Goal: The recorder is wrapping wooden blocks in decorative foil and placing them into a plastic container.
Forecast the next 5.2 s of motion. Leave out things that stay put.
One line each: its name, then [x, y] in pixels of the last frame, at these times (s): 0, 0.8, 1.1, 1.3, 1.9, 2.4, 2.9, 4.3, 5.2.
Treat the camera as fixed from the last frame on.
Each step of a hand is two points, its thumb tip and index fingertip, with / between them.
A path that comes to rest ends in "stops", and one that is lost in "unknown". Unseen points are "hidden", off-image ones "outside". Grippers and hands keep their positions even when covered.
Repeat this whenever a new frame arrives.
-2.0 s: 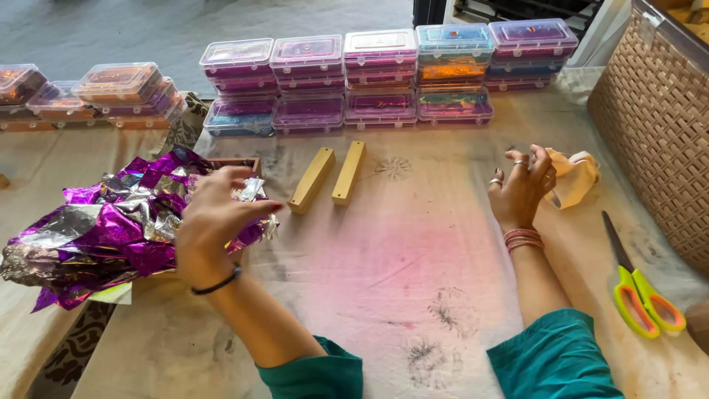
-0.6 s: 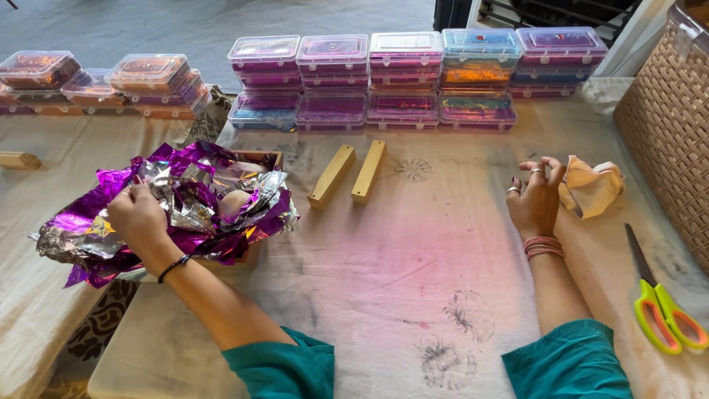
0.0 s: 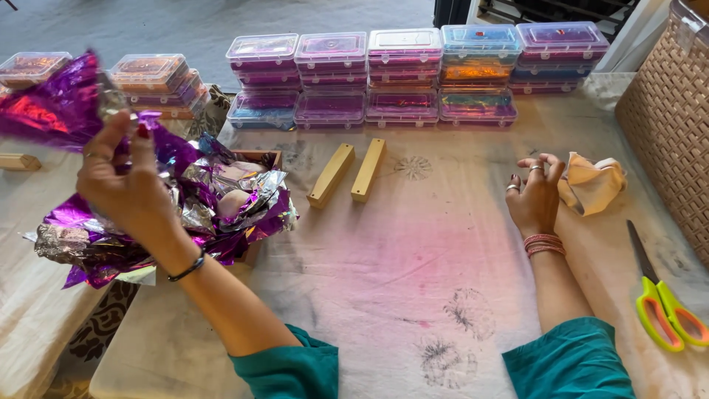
purple and silver foil sheet: [58, 109] [470, 163] [470, 177] [469, 177] [510, 154] [457, 172] [444, 206] [450, 197] [437, 187]
purple and silver foil sheet: hidden [169, 102] [226, 126] [248, 136] stops
wooden block: [368, 170] [368, 170] [368, 170] [368, 170] [368, 170] [368, 170] [368, 170] [356, 162] [439, 210]
left hand: [139, 137]/[128, 121] [476, 205]/[491, 180] [486, 206]/[482, 205] [482, 203]/[474, 207] [391, 147]/[384, 142] [414, 164]/[415, 156] [441, 212]/[447, 189] [447, 213]/[424, 170] [419, 183]/[418, 173]
right hand: [517, 178]/[522, 164] [538, 149]/[489, 155] [520, 179]/[497, 168] [500, 180]/[497, 176] [538, 154]/[544, 140] [426, 223]/[412, 213] [438, 207]/[428, 206] [375, 166]/[369, 154] [452, 223]/[448, 209]

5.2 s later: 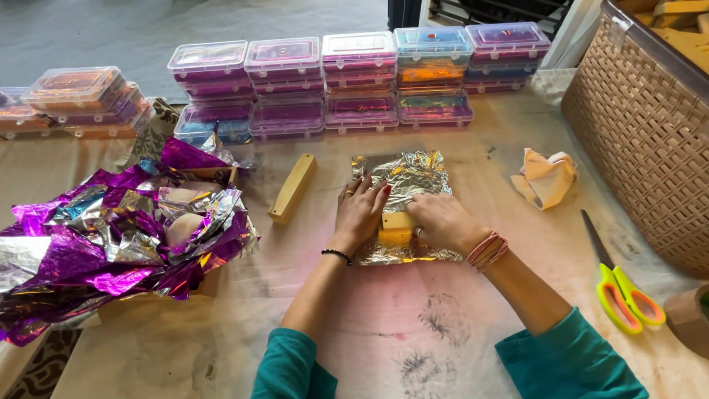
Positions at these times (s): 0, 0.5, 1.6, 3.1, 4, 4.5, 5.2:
purple and silver foil sheet: [405, 199] [405, 199] [405, 199] [400, 193] [394, 196] [393, 193] [391, 191]
left hand: [386, 193]/[384, 182] [386, 192]/[383, 184] [376, 233]/[371, 209] [375, 230]/[372, 213] [361, 210]/[360, 206] [364, 208]/[363, 204] [387, 224]/[385, 209]
right hand: [421, 231]/[417, 217] [438, 237]/[424, 207] [448, 228]/[439, 207] [436, 240]/[443, 192] [436, 211]/[438, 209] [417, 224]/[411, 206] [417, 224]/[405, 202]

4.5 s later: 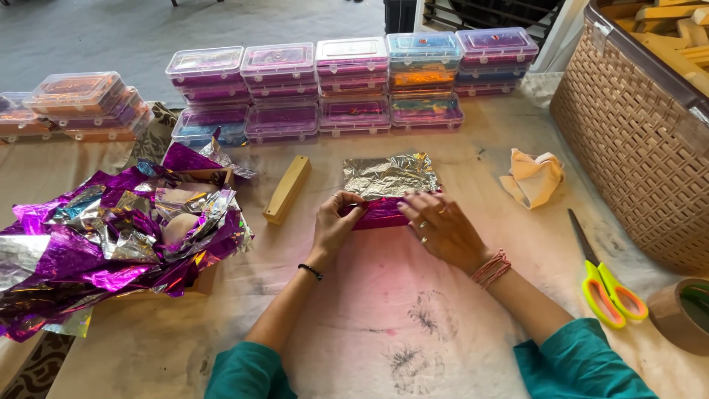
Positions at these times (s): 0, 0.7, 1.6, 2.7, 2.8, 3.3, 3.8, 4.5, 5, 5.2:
left hand: [362, 206]/[361, 202] [385, 221]/[383, 206] [383, 217]/[378, 195] [376, 181]/[365, 174] [388, 187]/[377, 172] [391, 200]/[387, 182] [390, 194]/[384, 175] [379, 194]/[348, 147] [379, 184]/[379, 179] [379, 183]/[379, 179]
right hand: [415, 219]/[409, 201] [415, 220]/[402, 198] [415, 214]/[412, 189] [410, 186]/[414, 180] [410, 184]/[416, 178] [413, 175]/[422, 164] [420, 168]/[419, 162] [429, 196]/[415, 174] [434, 186]/[423, 164] [429, 182]/[422, 167]

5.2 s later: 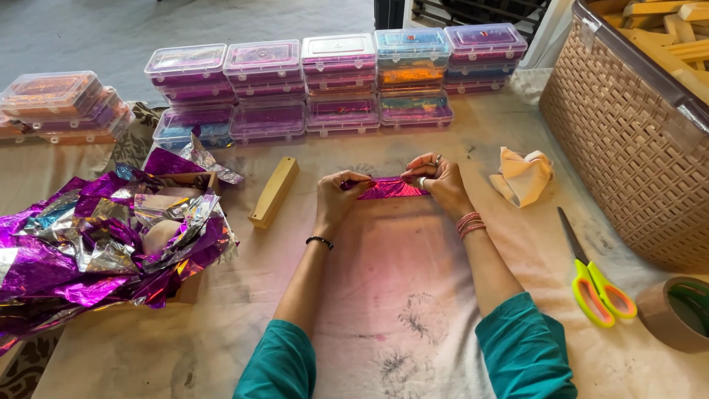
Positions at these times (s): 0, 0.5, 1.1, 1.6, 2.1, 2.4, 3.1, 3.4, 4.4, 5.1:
purple and silver foil sheet: [389, 188] [384, 187] [378, 186] [399, 152] [432, 166] [434, 166] stops
purple and silver foil sheet: [185, 162] [185, 162] [185, 162] [185, 162] [185, 162] [185, 162] [185, 162] [170, 167] [372, 175] [374, 163]
left hand: [369, 182]/[369, 178] [367, 180]/[365, 175] [361, 190]/[361, 177] [345, 175]/[323, 158] [344, 175]/[323, 159] [345, 176]/[324, 160] [262, 165]/[241, 161] [269, 166]/[249, 174] [412, 217]/[404, 200] [392, 215]/[383, 178]
right hand: [419, 180]/[412, 165] [396, 195]/[393, 178] [399, 189]/[395, 175] [411, 175]/[414, 158] [445, 169]/[447, 175] [445, 169]/[450, 171] [470, 156]/[469, 162] [478, 151]/[473, 155] [404, 187]/[408, 155] [361, 194]/[366, 157]

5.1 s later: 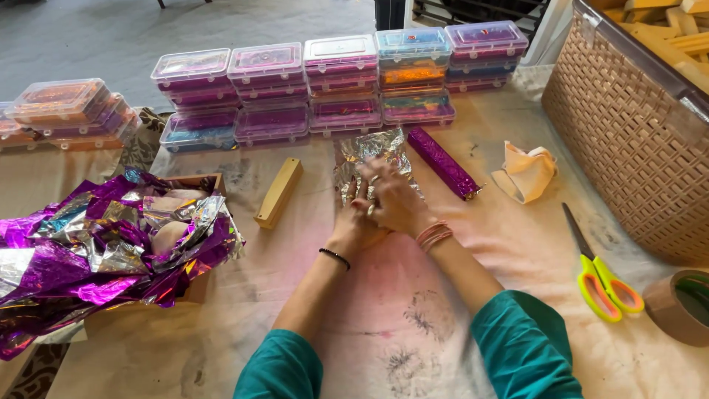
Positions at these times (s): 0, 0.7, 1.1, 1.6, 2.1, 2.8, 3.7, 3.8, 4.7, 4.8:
purple and silver foil sheet: [373, 168] [370, 180] [369, 183] [364, 190] [364, 190] [364, 190] [372, 174] stops
wooden block: [278, 193] [278, 193] [278, 193] [275, 186] [354, 173] [379, 202] [375, 203] stops
left hand: [394, 218]/[384, 182] [372, 182]/[356, 161] [361, 171]/[329, 151] [284, 191]/[276, 182] [348, 186]/[339, 177] [366, 215]/[362, 195] [344, 213]/[347, 190] [345, 213]/[346, 191] [344, 215]/[347, 189] [349, 224]/[352, 194]
right hand: [362, 198]/[367, 162] [373, 186]/[385, 156] [369, 186]/[391, 154] [369, 186]/[393, 157] [373, 189]/[393, 161] [400, 203]/[390, 182] [416, 203]/[407, 186] [417, 203]/[409, 187] [415, 207]/[410, 192] [415, 207]/[411, 192]

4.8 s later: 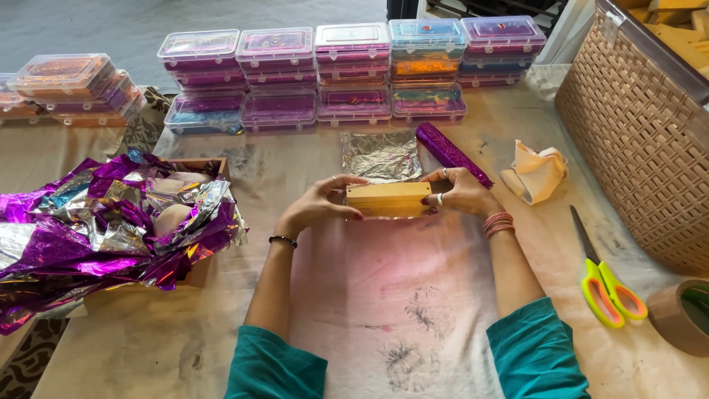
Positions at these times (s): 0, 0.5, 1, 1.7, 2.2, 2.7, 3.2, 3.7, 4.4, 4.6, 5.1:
left hand: [359, 214]/[363, 183] [361, 231]/[363, 200] [356, 189]/[354, 175] [362, 200]/[358, 169] [358, 201]/[358, 193] [360, 180]/[355, 180] [348, 174]/[343, 165] [390, 196]/[396, 176] [387, 186]/[391, 170] [387, 184]/[388, 171] [380, 190]/[375, 166]
right hand: [426, 199]/[422, 185] [426, 199]/[424, 183] [420, 193]/[421, 177] [422, 193]/[421, 176] [427, 173]/[421, 168] [418, 179]/[418, 173] [419, 175]/[418, 174] [419, 174]/[419, 175] [418, 173]/[417, 171] [408, 173]/[412, 166] [394, 197]/[396, 169]

